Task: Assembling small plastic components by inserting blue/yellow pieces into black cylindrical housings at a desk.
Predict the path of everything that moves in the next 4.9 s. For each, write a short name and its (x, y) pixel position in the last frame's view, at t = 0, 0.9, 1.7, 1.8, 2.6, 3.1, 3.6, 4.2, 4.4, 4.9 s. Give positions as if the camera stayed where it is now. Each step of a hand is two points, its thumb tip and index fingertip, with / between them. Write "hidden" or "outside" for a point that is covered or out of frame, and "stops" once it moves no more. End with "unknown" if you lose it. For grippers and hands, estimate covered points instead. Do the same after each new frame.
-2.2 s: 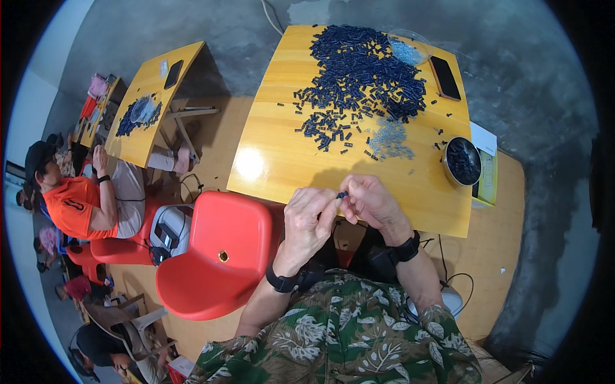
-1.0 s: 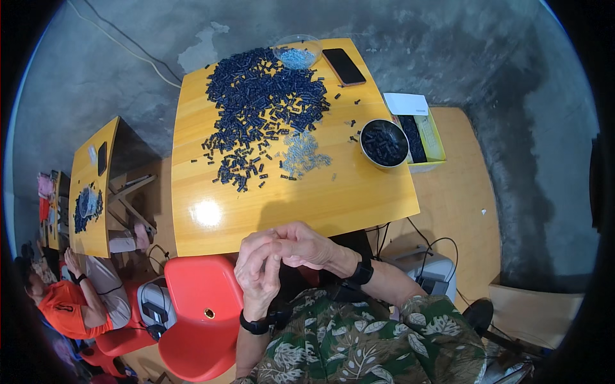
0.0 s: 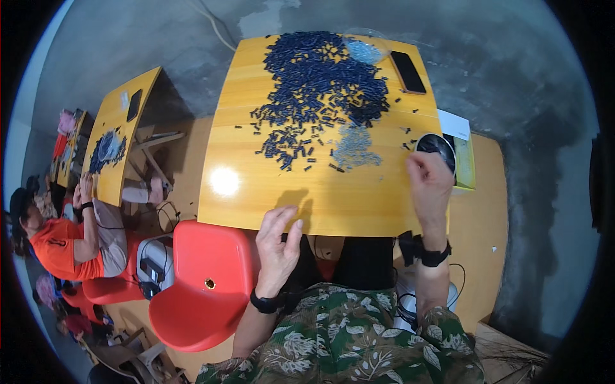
black cylindrical housing: hidden (307, 183) (308, 238) (307, 239) (308, 225) (308, 221) (312, 224) (306, 224) stops
left hand: (298, 222)/(294, 209) (295, 221)/(291, 208) (307, 240)/(306, 230) (306, 241)/(305, 232) (308, 229)/(304, 226) (307, 225)/(304, 220) (310, 228)/(310, 224) (304, 228)/(303, 224) stops
right hand: (410, 160)/(411, 157) (314, 186)/(312, 183) (317, 240)/(316, 234) (316, 241)/(314, 236) (371, 179)/(372, 178) (369, 166)/(371, 167) (351, 193)/(350, 192) (315, 228)/(316, 220) (312, 229)/(314, 222) (325, 217)/(318, 209)

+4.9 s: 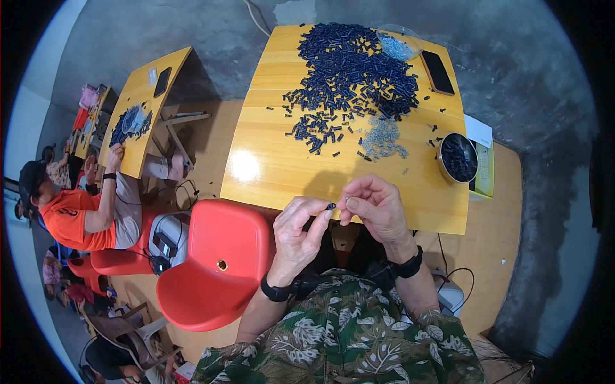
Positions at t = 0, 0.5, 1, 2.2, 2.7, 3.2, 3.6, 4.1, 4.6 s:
black cylindrical housing: (331, 206) (335, 206) (332, 211) hidden (314, 200) (322, 204) (330, 213) (327, 210) (326, 209)
small blue and yellow insert: (345, 199) (339, 206) (335, 212) hidden (317, 199) (325, 202) (333, 212) (330, 210) hidden
black cylindrical mating piece: (336, 154) (336, 154) (336, 154) (336, 154) (336, 165) (337, 179) (338, 199) (339, 200) (334, 206)
left hand: (328, 211)/(326, 205) (331, 211)/(330, 205) (330, 215)/(330, 209) (323, 213)/(321, 210) (314, 203)/(312, 202) (322, 207)/(320, 203) (330, 218)/(330, 209) (327, 216)/(327, 208) (325, 213)/(323, 206)
right hand: (351, 201)/(346, 191) (344, 205)/(342, 202) (342, 213)/(344, 208) (329, 207)/(329, 209) (340, 168)/(335, 155) (339, 175)/(338, 167) (346, 198)/(346, 189) (346, 201)/(341, 194) (343, 207)/(337, 201)

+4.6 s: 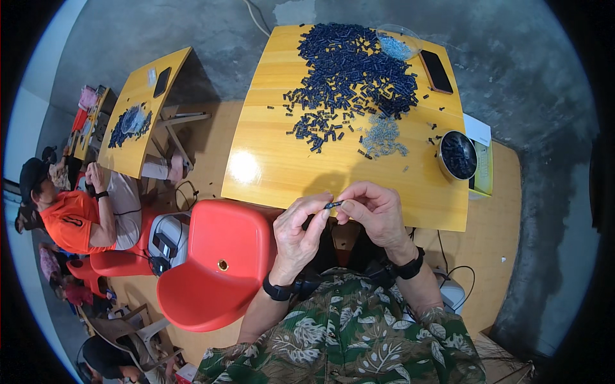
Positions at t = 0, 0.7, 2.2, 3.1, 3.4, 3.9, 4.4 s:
left hand: (327, 211)/(325, 204) (327, 211)/(325, 202) (329, 210)/(328, 207) (327, 209)/(326, 205) (329, 206)/(328, 201) (333, 213)/(334, 205) (336, 217)/(337, 211)
right hand: (345, 204)/(339, 198) (345, 206)/(342, 201) (348, 201)/(343, 200) (347, 184)/(336, 199) (343, 183)/(330, 202) (340, 194)/(335, 212) (335, 206)/(327, 212)

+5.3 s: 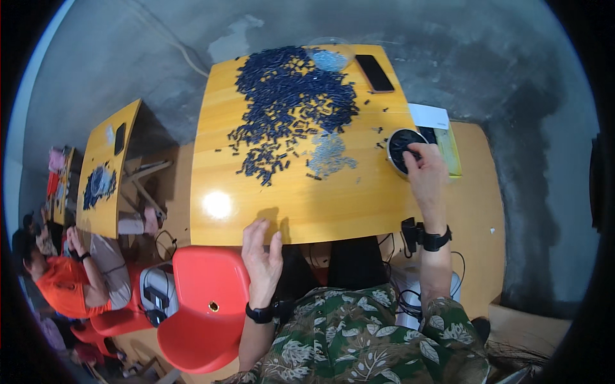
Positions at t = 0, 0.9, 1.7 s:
left hand: (276, 234)/(267, 222) (279, 232)/(273, 222) (288, 237)/(287, 228)
right hand: (407, 154)/(411, 149) (284, 172)/(290, 169) (301, 232)/(293, 227)

